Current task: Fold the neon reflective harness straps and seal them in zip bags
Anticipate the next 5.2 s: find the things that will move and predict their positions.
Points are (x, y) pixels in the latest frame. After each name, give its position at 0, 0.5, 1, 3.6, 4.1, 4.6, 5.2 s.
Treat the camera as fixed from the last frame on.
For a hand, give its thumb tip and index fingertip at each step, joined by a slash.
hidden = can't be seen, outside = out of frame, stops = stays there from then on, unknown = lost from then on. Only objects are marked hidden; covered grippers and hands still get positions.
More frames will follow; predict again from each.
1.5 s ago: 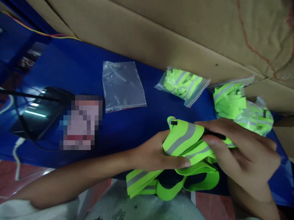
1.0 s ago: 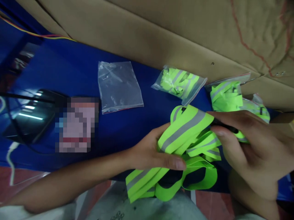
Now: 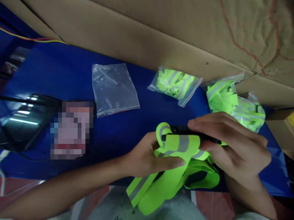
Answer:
neon reflective harness: (180, 159) (176, 158) (179, 155) (227, 152) (224, 141) (201, 141) (188, 149)
left hand: (186, 166)/(190, 149) (191, 171)/(190, 162) (189, 167)/(195, 168) (170, 136)/(173, 139) (162, 132)/(168, 129) (182, 189)/(183, 111) (183, 193)/(182, 183)
right hand: (195, 144)/(191, 131) (195, 148)/(178, 129) (188, 131)/(186, 134) unknown

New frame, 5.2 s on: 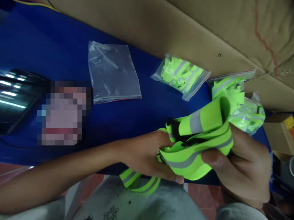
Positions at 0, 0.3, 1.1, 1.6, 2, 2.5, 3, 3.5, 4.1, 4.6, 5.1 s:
neon reflective harness: (195, 144) (194, 137) (184, 139) (175, 135) (187, 149) (180, 138) (173, 135) (184, 131) (191, 117) (181, 124) (176, 129)
left hand: (185, 188)/(185, 178) (190, 176)/(182, 171) (184, 159)/(185, 164) (184, 153)/(178, 156) (184, 191)/(182, 186) (183, 153)/(181, 159) (182, 148)/(176, 151) (176, 187)/(202, 152) (182, 144)/(182, 142) (177, 143)/(177, 147) (182, 145)/(182, 143)
right hand: (192, 154)/(190, 130) (195, 139)/(193, 122) (189, 127)/(176, 113) (170, 146)/(171, 112) (196, 127)/(193, 115) (181, 112)/(173, 107) (167, 144)/(168, 113) (180, 122)/(190, 96) (206, 104)/(198, 104) (193, 109)/(189, 104) (170, 134)/(173, 109)

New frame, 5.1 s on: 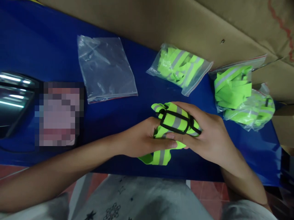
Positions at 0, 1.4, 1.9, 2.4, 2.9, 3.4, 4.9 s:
neon reflective harness: (174, 127) (170, 152) (178, 146) (186, 134) (194, 132) (191, 133) (187, 147)
clear zip bag: (107, 69) (107, 69) (107, 69) (107, 69) (138, 89) (146, 117) (151, 134)
left hand: (181, 145)/(181, 142) (170, 134)/(167, 116) (179, 148)/(169, 144) (158, 122)/(159, 126) (151, 108)/(151, 107) (173, 130)/(179, 120) (172, 152)/(176, 121)
right hand: (168, 133)/(170, 105) (183, 157)/(168, 139) (179, 163)/(173, 130) (185, 139)/(183, 119) (198, 135)/(191, 125) (188, 134)/(189, 123) (183, 143)/(180, 132)

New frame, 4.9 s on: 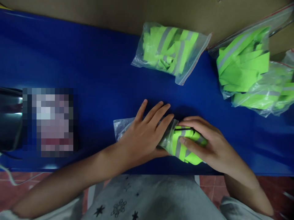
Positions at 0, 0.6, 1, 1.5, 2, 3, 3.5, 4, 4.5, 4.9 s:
neon reflective harness: (186, 144) (183, 147) (180, 150) (185, 144) (181, 147) (183, 149) (176, 149) (169, 152) (164, 154) (158, 170)
clear zip bag: (145, 133) (145, 138) (143, 138) (145, 135) (144, 133) (143, 133) (149, 142) (149, 148) (164, 148) (164, 155)
left hand: (172, 149)/(173, 116) (179, 159)/(182, 122) (175, 149)/(189, 126) (181, 156)/(202, 147) (178, 163)/(202, 157) (170, 144)/(185, 127) (179, 163)/(193, 142) (188, 165)/(197, 134) (173, 169)/(176, 124) (184, 164)/(184, 127)
right hand: (182, 140)/(178, 128) (182, 134)/(181, 128) (181, 142)/(184, 142) (197, 146)/(187, 128) (177, 157)/(176, 136) unknown

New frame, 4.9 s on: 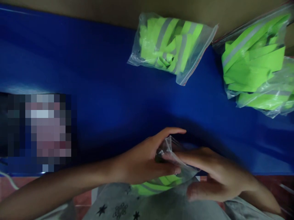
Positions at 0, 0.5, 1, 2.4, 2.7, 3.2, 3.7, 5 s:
neon reflective harness: (158, 178) (164, 157) (162, 154) (165, 158) (166, 160) (167, 163) (168, 171) (170, 179)
clear zip bag: (165, 170) (166, 150) (165, 148) (166, 151) (167, 153) (169, 157) (170, 164) (173, 172)
left hand: (186, 171)/(185, 130) (166, 137)/(175, 121) (165, 125)/(173, 125) (173, 143)/(175, 125) (173, 146)/(177, 127) (176, 149)/(179, 131) (177, 159)/(178, 127) (183, 167)/(177, 127)
right hand: (184, 194)/(166, 153) (192, 138)/(190, 130) (192, 134)/(194, 134) (190, 138)/(192, 138) (188, 139)/(190, 138) (186, 141)/(187, 141) (185, 148)/(185, 148) (178, 151)/(177, 151)

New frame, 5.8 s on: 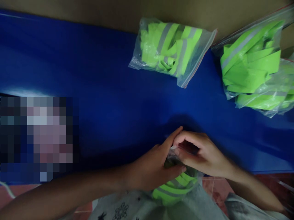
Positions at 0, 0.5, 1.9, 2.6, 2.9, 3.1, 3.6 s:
neon reflective harness: (174, 182) (164, 177) (161, 179) (159, 179) (157, 177) (155, 169) (162, 172)
clear zip bag: (175, 175) (169, 168) (165, 173) (164, 174) (162, 170) (156, 161) (162, 166)
left hand: (187, 168)/(179, 128) (177, 151)/(177, 157) (175, 149)/(176, 156) (176, 151)/(177, 158) (165, 137)/(160, 155) (154, 129)/(156, 144) (159, 135)/(163, 134)
right hand: (177, 152)/(176, 152) (189, 138)/(185, 135) (183, 151)/(191, 150) (180, 155)/(184, 153) (196, 148)/(187, 138) (185, 152)/(178, 142) (195, 142)/(191, 137)

